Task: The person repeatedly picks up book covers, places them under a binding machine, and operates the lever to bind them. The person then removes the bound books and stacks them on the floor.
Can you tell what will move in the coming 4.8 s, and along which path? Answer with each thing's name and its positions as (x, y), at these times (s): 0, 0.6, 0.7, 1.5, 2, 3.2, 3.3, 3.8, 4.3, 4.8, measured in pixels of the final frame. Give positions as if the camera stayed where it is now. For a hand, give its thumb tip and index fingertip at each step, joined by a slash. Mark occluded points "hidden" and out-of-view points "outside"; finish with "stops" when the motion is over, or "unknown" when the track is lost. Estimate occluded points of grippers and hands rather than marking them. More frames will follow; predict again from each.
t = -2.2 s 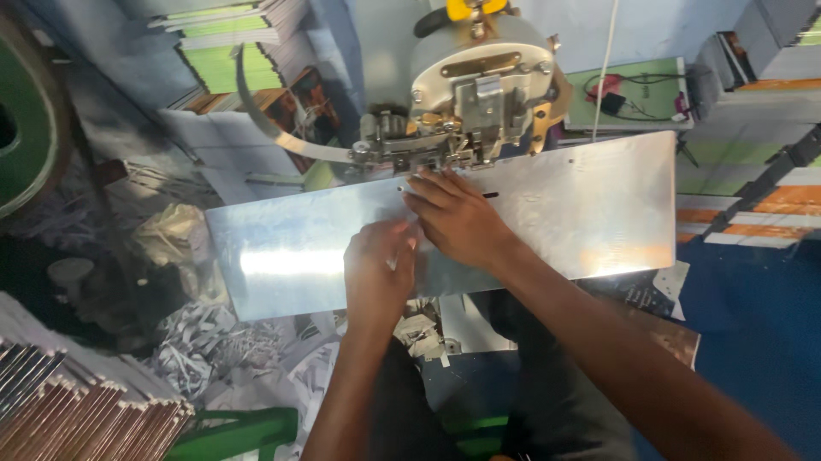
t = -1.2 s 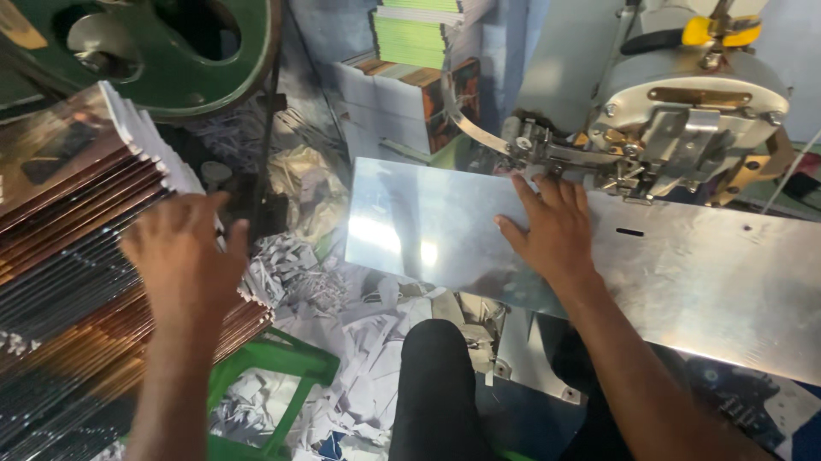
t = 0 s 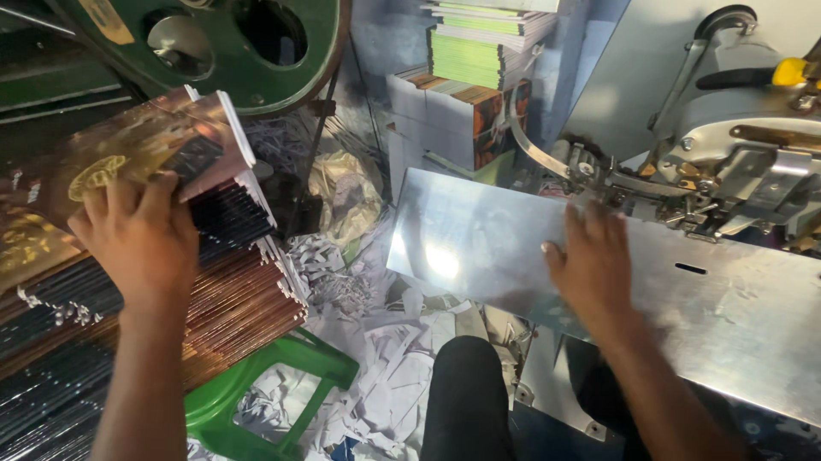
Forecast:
brown noteX notebook: (135, 173) (172, 206) (181, 213) (353, 230) (436, 232) (426, 236) (415, 235) (387, 234) (397, 218) (430, 215)
left hand: (173, 216)/(169, 195) (238, 248)/(232, 230) (245, 255)/(241, 233) (322, 204)/(294, 143) (409, 207)/(394, 161) (352, 289)/(341, 248) (344, 292)/(332, 251) (317, 296)/(307, 255) (303, 245)/(312, 213) (319, 162)/(337, 169)
right hand: (539, 246)/(560, 207) (319, 190)/(304, 205) (303, 198)/(292, 211) (455, 252)/(444, 232) (528, 269)/(514, 244) (525, 263)/(509, 243) (530, 256)/(515, 233) (510, 291)/(502, 262) (487, 283)/(476, 265) (502, 226)/(496, 216)

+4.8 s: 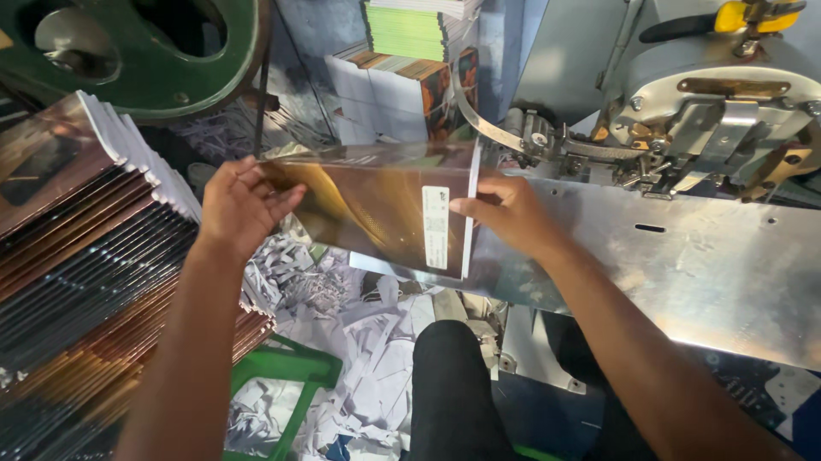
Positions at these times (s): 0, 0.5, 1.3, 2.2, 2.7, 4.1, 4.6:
brown noteX notebook: (378, 207) (411, 226) (478, 239) (561, 249) (568, 252) (639, 269) (685, 275)
left hand: (252, 162)/(275, 167) (329, 169)/(328, 166) (397, 175)/(391, 180) (472, 181)/(467, 186) (480, 183)/(473, 191) (546, 215)/(553, 188) (581, 222)/(592, 195)
right hand: (458, 209)/(451, 199) (491, 190)/(499, 210) (568, 200)/(578, 217) (667, 217)/(702, 176) (682, 225)/(699, 195) (692, 232)/(723, 199) (669, 234)/(700, 187)

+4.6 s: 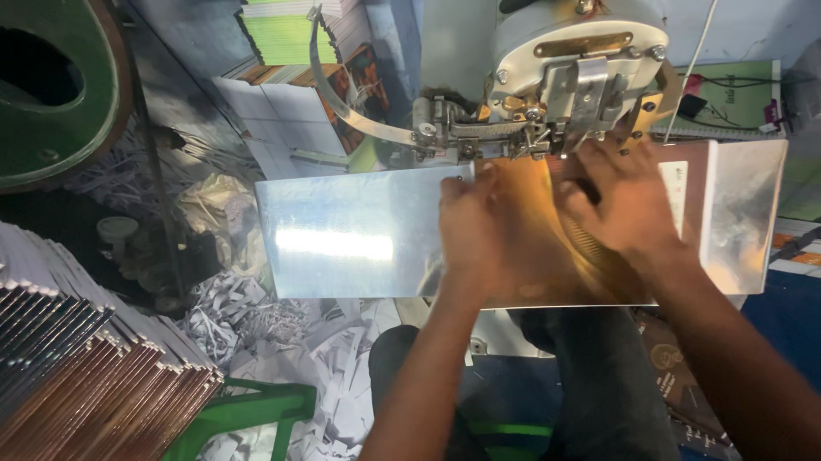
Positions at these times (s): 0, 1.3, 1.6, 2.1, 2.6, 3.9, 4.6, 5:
brown noteX notebook: (590, 227) (639, 230) (630, 234) (657, 234) (797, 212) outside (705, 340) (705, 340)
left hand: (490, 196)/(494, 168) (529, 209)/(531, 176) (526, 209)/(529, 175) (543, 216)/(528, 179) (550, 227)/(528, 181) (548, 231)/(520, 184) stops
right hand: (569, 191)/(587, 140) (595, 193)/(615, 147) (635, 196)/(624, 144) (701, 202)/(691, 128) outside outside (814, 342)/(820, 299) outside

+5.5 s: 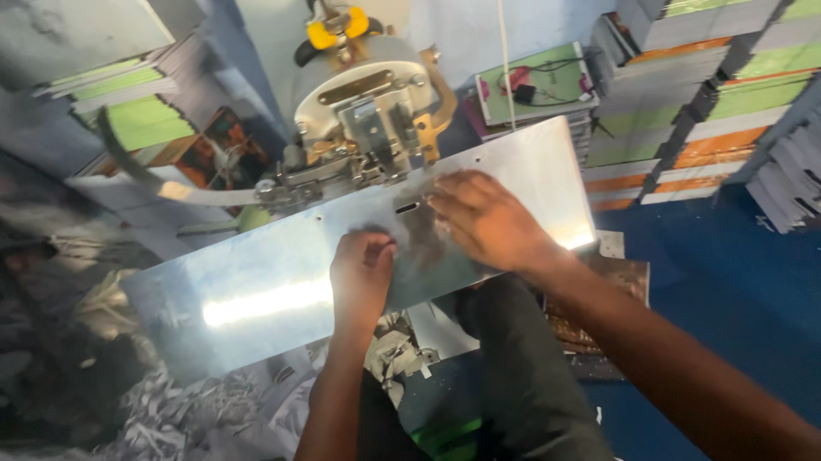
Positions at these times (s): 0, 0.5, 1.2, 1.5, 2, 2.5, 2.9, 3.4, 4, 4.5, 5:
brown noteX notebook: hidden hidden outside outside outside outside outside outside (11, 415) (145, 338) (175, 335)
left hand: (392, 248)/(384, 234) (317, 275)/(312, 266) (5, 431)/outside outside outside outside outside outside (65, 360)/outside (163, 290)/(134, 262) (103, 339)/(99, 335)
right hand: (445, 226)/(434, 198) (336, 254)/(313, 225) (296, 261)/(281, 211) (301, 261)/(287, 210) (306, 260)/(295, 208) (303, 253)/(294, 203) (218, 327)/(210, 297) outside (257, 315)/(245, 302) (330, 283)/(318, 272) (347, 285)/(337, 275)

